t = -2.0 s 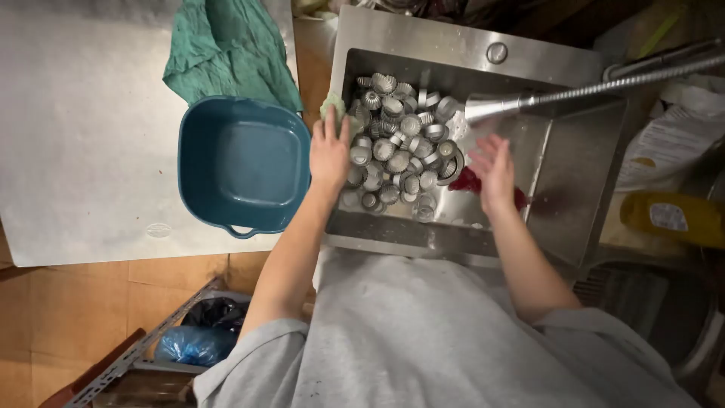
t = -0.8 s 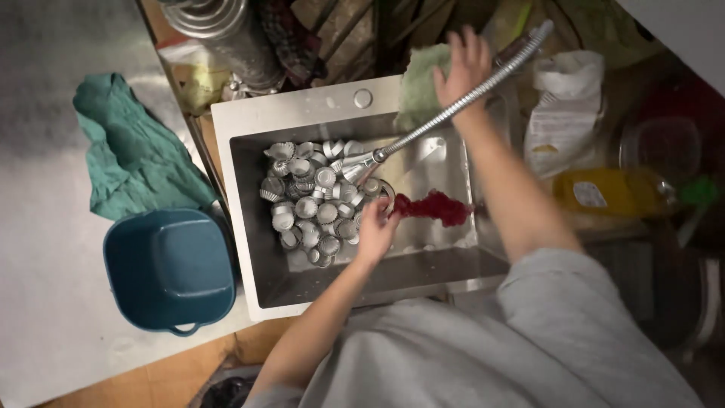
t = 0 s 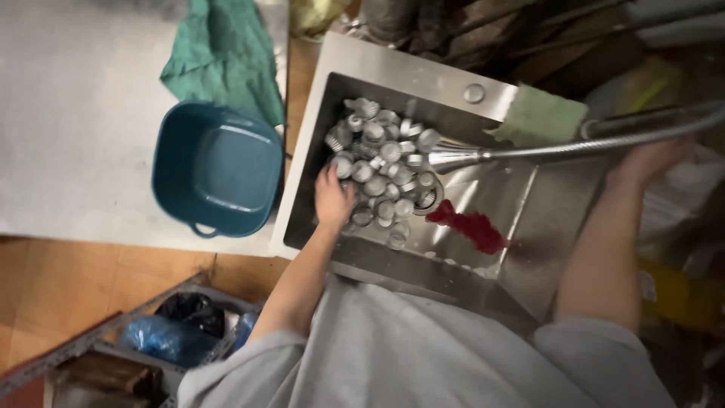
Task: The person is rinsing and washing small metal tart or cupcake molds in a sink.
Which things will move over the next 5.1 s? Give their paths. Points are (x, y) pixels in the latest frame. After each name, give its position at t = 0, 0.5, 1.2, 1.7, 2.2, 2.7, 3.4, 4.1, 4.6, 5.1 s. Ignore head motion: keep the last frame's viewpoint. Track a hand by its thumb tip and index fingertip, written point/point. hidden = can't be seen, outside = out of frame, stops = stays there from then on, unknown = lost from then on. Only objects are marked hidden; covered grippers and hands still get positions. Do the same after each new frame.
fluted metal tart mold: (342, 167) (338, 174) (367, 168) (373, 156) (375, 167) (379, 161) (191, 178) stops
small metal tart mold: hidden hidden hidden hidden hidden hidden (399, 154) (398, 163) (317, 157) (201, 158)
left hand: (351, 185)/(334, 163) (341, 179)/(325, 165) (362, 169)/(349, 158) (364, 158)/(365, 156) (365, 163)/(368, 154) (361, 174)/(369, 159) (306, 192)/(303, 177) (383, 171)/(385, 163) (332, 188)/(329, 171) (376, 170)/(372, 166)
right hand: (689, 125)/(703, 116) (407, 181)/(426, 175) (382, 171)/(385, 154) (372, 154)/(372, 149) (377, 157)/(373, 150) (407, 188)/(410, 171) (390, 159)/(398, 143) (394, 167)/(390, 155) (307, 176)/(305, 150) (407, 162)/(406, 161)

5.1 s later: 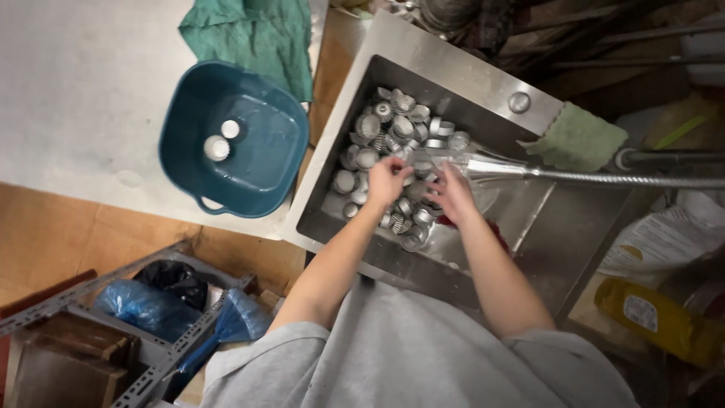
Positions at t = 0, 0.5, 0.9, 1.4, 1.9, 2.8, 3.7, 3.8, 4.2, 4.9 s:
small metal tart mold: (404, 168) (419, 159) (425, 170) (341, 164) (237, 160) stops
wide fluted metal mold: hidden hidden hidden hidden hidden (417, 167) (431, 155) (426, 155) (390, 192) (241, 135)
small metal tart mold: hidden hidden hidden hidden hidden hidden hidden hidden (412, 187) (266, 137)
left hand: (408, 170)/(403, 165) (413, 167)/(408, 146) (374, 188)/(376, 177) (368, 198)/(366, 189) (355, 196)/(352, 190) (424, 153)/(428, 148) (432, 161)/(444, 140) (430, 165)/(436, 142) (395, 194)/(396, 183) (370, 184)/(360, 158)
right hand: (442, 165)/(437, 164) (427, 162)/(429, 157) (436, 161)/(424, 164) (353, 159)/(345, 155) (422, 177)/(422, 173) (424, 160)/(425, 158) (439, 160)/(437, 148) (436, 158)/(437, 145) (412, 190)/(417, 180) (395, 179)/(415, 153)

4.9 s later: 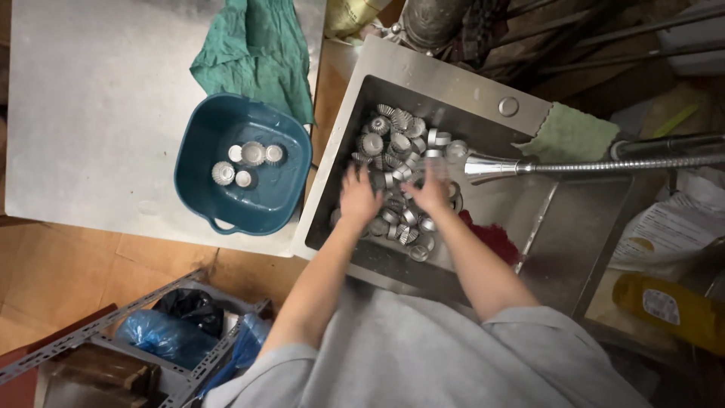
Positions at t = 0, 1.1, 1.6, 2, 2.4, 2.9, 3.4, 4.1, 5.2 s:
fluted metal tart mold: hidden (437, 161) (445, 162) (428, 158) (438, 166) (270, 170) stops
oval fluted metal mold: hidden hidden hidden (452, 153) (450, 176) (321, 165) (234, 191) stops
fluted metal tart mold: hidden hidden hidden hidden hidden hidden (403, 161) (432, 174) (270, 127)
left hand: (379, 191)/(368, 167) (436, 151)/(431, 156) (437, 170)/(453, 152) (426, 154)/(425, 154) (435, 177)/(442, 155) (297, 185)/(256, 163) (376, 201)/(372, 185) (427, 183)/(421, 173) (391, 185)/(385, 161)
right hand: (404, 186)/(422, 160) (453, 156)/(452, 156) (459, 163)/(456, 162) (447, 159)/(440, 157) (445, 177)/(444, 165) (344, 175)/(355, 157) (401, 173)/(405, 168) (429, 179)/(428, 172) (382, 163)/(385, 137)

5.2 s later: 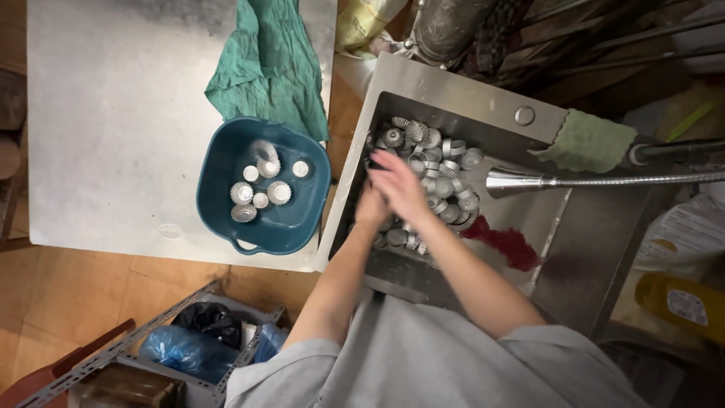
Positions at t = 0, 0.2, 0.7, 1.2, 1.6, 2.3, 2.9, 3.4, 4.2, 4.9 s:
fluted metal tart mold: (264, 152) (230, 190) stops
fluted metal tart mold: hidden (410, 185) (435, 173) (470, 194) (351, 201) (292, 193) stops
smooth round metal mold: hidden hidden hidden hidden hidden hidden (398, 193) (424, 179) (434, 184) (433, 182)
smooth round metal mold: hidden hidden hidden hidden hidden hidden (431, 185) (450, 183) (444, 187) (461, 206)
left hand: (390, 197)/(382, 173) (422, 190)/(412, 177) (434, 167)/(429, 166) (453, 198)/(454, 179) (312, 206)/(308, 196) (409, 221)/(406, 202) (390, 200)/(386, 194) (425, 175)/(421, 172) (432, 187)/(430, 189) (432, 176)/(433, 173)
right hand: (377, 178)/(379, 152) (444, 182)/(443, 177) (451, 174)/(442, 174) (463, 195)/(468, 186) (333, 221)/(345, 188) (404, 226)/(420, 187) (434, 185)/(438, 169) (458, 175)/(449, 169) (447, 179)/(441, 171) (462, 195)/(461, 185)

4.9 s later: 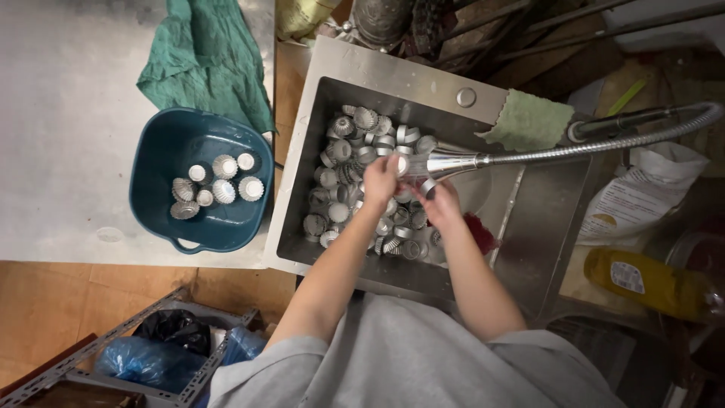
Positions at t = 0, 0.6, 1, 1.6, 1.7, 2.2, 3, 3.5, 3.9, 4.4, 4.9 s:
smooth round metal mold: (400, 165) (325, 174) (207, 159) (226, 140) stops
smooth round metal mold: (428, 188) (383, 169) (330, 178) (239, 195) stops
bunch of fluted metal molds: hidden hidden hidden (372, 182) (374, 182) (409, 156) (412, 165) (417, 162) (423, 167) (397, 166) (428, 185)
left hand: (398, 159)/(399, 157) (328, 179)/(326, 167) (259, 193)/(234, 171) (342, 194)/(337, 182) (342, 191)/(335, 180) (404, 153)/(406, 142) (404, 155)/(399, 154) (406, 152)/(403, 152) (418, 163)/(421, 159) (399, 161)/(410, 157) (416, 159)/(423, 155)
right hand: (429, 178)/(428, 168) (377, 178)/(377, 168) (319, 177)/(315, 161) (368, 186)/(382, 164) (378, 184)/(384, 171) (413, 151)/(412, 143) (432, 155)/(419, 152) (431, 152)/(421, 151) (451, 156)/(446, 153) (409, 175)/(404, 163) (428, 189)/(430, 176)

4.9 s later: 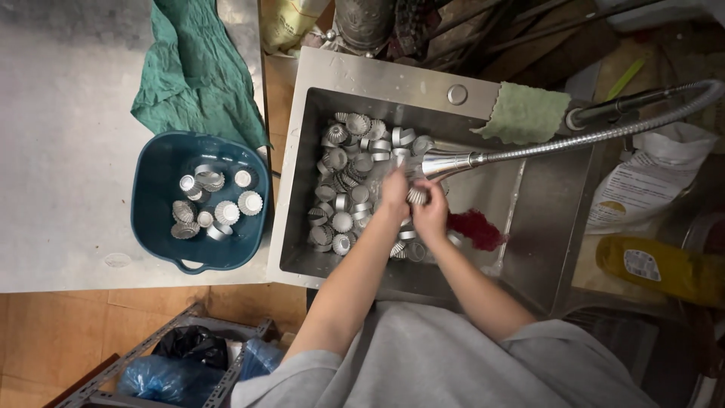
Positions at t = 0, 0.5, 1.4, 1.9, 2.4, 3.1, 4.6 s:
bunch of fluted metal molds: (416, 193) (412, 170) (222, 217) (250, 201) stops
handful of small metal molds: hidden hidden hidden hidden (378, 207) (383, 167) (378, 173)
left hand: (402, 167)/(408, 161) (406, 163)/(400, 161) (203, 232)/(192, 214) (317, 217)/(316, 204) (347, 211)/(346, 203) (375, 172)/(367, 162) (380, 169)/(379, 170)
right hand: (413, 198)/(414, 185) (423, 161)/(417, 161) (233, 211)/(233, 202) (375, 202)/(378, 191) (373, 241)/(381, 211) (394, 160)/(387, 166) (400, 171)/(395, 170)

